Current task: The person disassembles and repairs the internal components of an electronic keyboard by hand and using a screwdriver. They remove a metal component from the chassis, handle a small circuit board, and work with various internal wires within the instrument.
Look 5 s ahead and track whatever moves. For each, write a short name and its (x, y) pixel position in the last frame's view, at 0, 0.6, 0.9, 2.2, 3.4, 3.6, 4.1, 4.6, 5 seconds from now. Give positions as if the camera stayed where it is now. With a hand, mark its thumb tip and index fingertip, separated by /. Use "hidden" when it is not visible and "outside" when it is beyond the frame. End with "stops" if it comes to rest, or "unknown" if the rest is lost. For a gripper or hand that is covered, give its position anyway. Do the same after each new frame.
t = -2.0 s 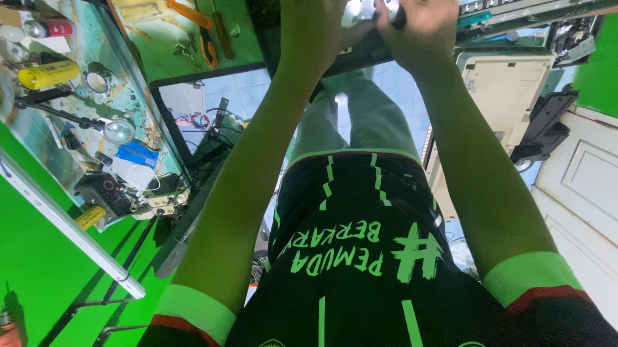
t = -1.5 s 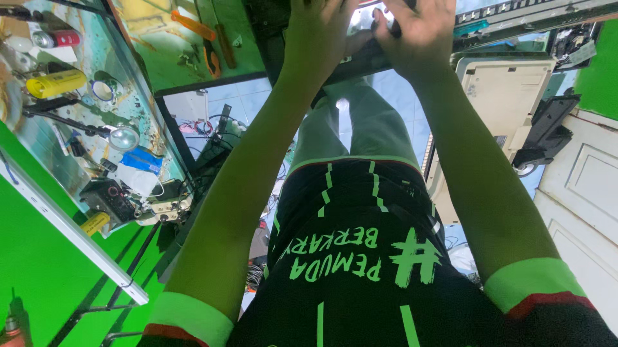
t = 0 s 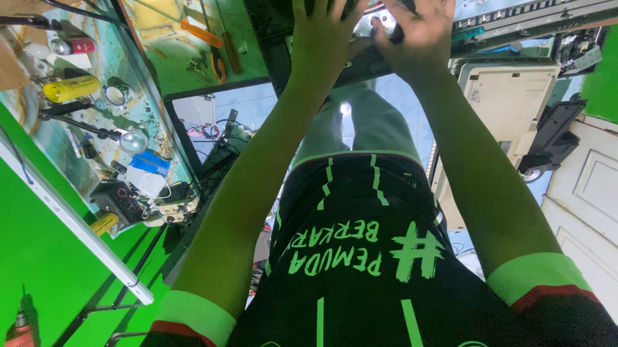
small square metal plate: (372, 12) (372, 12) (372, 12) outside outside outside outside outside outside
left hand: (374, 40)/outside (373, 39)/outside (371, 39)/outside (368, 33)/outside (355, 26)/outside (358, 20)/outside (356, 18)/outside (342, 19)/(336, 7) (328, 28)/(322, 13)
right hand: (387, 32)/(388, 1) (386, 32)/(386, 1) (387, 32)/(389, 6) (377, 18)/outside (380, 14)/outside (384, 6)/outside (372, 8)/(379, 1) (368, 11)/outside (383, 16)/outside

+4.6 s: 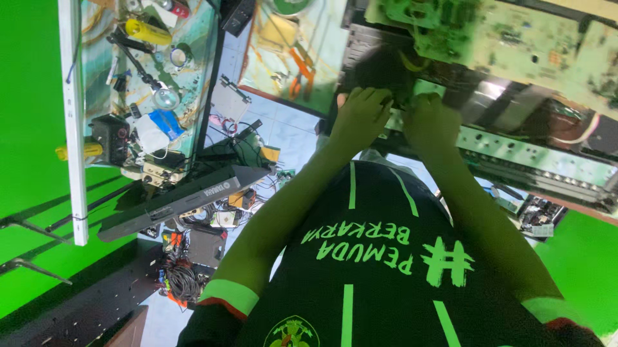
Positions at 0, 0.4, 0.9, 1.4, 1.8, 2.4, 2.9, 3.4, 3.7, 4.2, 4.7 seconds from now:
left hand: (390, 105)/(390, 96) (377, 106)/(378, 94) (393, 125)/(409, 105) (389, 122)/(402, 103) (391, 121)/(405, 100) (343, 76)/(341, 74) (302, 70)/(299, 45) (304, 76)/(304, 51) (302, 72)/(303, 48) (342, 66)/(349, 78) (396, 103)/(392, 110)
right hand: (407, 110)/(420, 107) (415, 119)/(424, 111) (411, 118)/(416, 111) (408, 118)/(412, 107) (407, 118)/(415, 102) (353, 84)/(359, 81) (318, 60)/(323, 47) (317, 54)/(322, 50) (315, 55)/(322, 47) (349, 71)/(346, 66) (421, 112)/(430, 99)

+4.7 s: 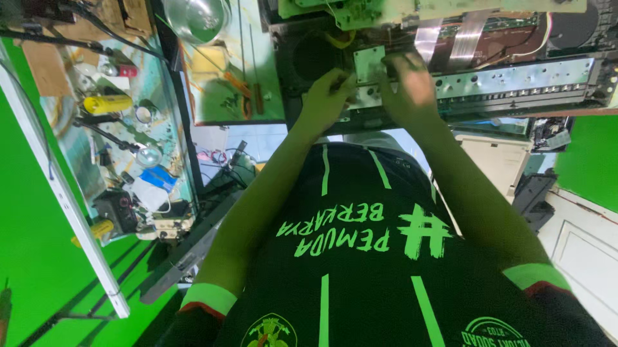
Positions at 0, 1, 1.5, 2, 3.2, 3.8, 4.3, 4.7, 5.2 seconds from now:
small square metal plate: (370, 64) (367, 64) (386, 48) (403, 43) (403, 45) (373, 103) (364, 98) stops
left hand: (353, 78)/(353, 86) (347, 72)/(348, 80) (350, 76)/(348, 82) (356, 83)/(352, 80) (362, 83)/(356, 81) (355, 76)/(355, 61) (358, 74)/(363, 51) (365, 68)/(367, 54) (365, 62)/(363, 53)
right hand: (381, 77)/(385, 61) (376, 65)/(380, 62) (397, 49)/(401, 47) (412, 40)/(411, 42) (411, 42)/(407, 45) (380, 97)/(379, 76) (374, 93)/(378, 79) (376, 87)/(378, 87) (375, 83)/(378, 82)

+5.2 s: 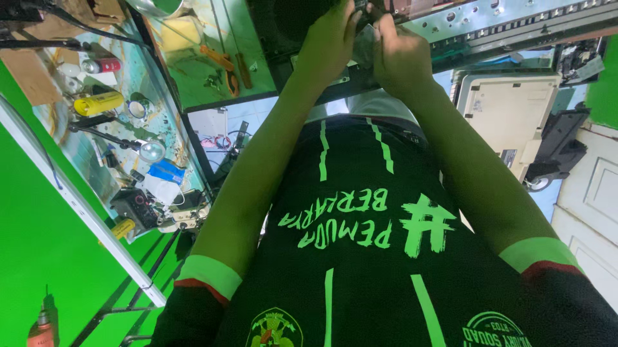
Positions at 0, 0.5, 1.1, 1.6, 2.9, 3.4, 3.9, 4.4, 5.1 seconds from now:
small square metal plate: (364, 46) (365, 46) (363, 48) (369, 43) (366, 33) (369, 47) stops
left hand: (361, 8)/outside (364, 14)/(360, 7) (353, 25)/(349, 22) (360, 33)/(356, 32) (358, 22)/outside (359, 31)/(358, 17) (358, 35)/(355, 26) (359, 40)/(354, 33) (356, 43)/(352, 34)
right hand: (376, 32)/(378, 31) (376, 31)/(378, 31) (376, 34)/(379, 33) (385, 30)/(385, 30) (378, 23)/(377, 17) (382, 37)/(383, 33) stops

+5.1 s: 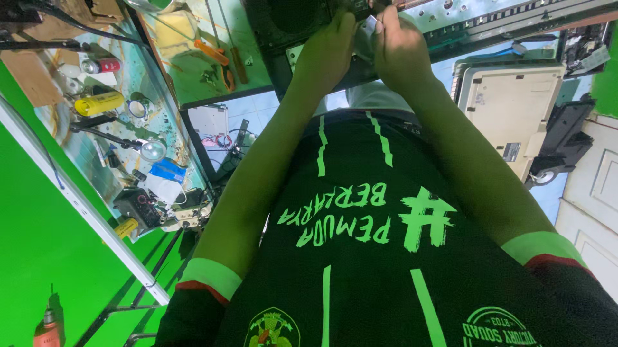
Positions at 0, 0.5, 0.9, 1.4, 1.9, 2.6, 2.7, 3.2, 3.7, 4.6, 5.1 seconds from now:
small square metal plate: (366, 36) (364, 36) (364, 34) (367, 35) (392, 28) (395, 33) (394, 32) (394, 31) (394, 31) stops
left hand: (354, 36)/(349, 27) (355, 31)/(349, 23) (356, 27)/(349, 21) (356, 28)/(349, 22) (343, 25)/(338, 11) (340, 36)/(344, 22) (335, 38)/(342, 26) (332, 39)/(342, 26) (331, 40)/(344, 26) (336, 34)/(352, 17) (333, 33)/(344, 20)
right hand: (379, 25)/(379, 22) (378, 22)/(377, 18) (377, 19)/(376, 15) (382, 19)/(380, 13) (416, 12)/(411, 14) (421, 18)/(412, 16) (423, 18)/(414, 14) (420, 17)/(411, 17) (419, 13)/(411, 17) (415, 15)/(409, 19) (414, 13)/(407, 12)

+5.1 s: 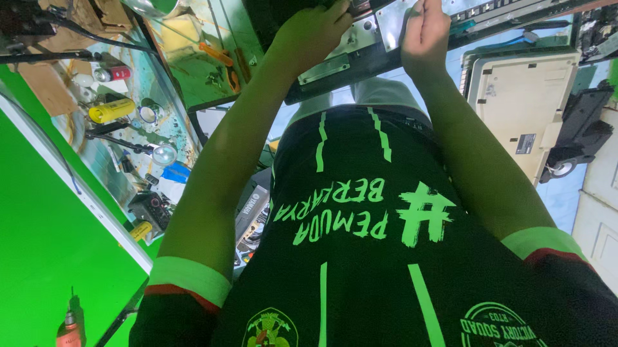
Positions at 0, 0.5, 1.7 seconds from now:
small square metal plate: (393, 24) (366, 23) outside
left hand: (336, 30)/(347, 16) (342, 26)/(348, 9) (320, 17)/(318, 20)
right hand: (418, 4)/(412, 4) (385, 14)/(383, 5) outside

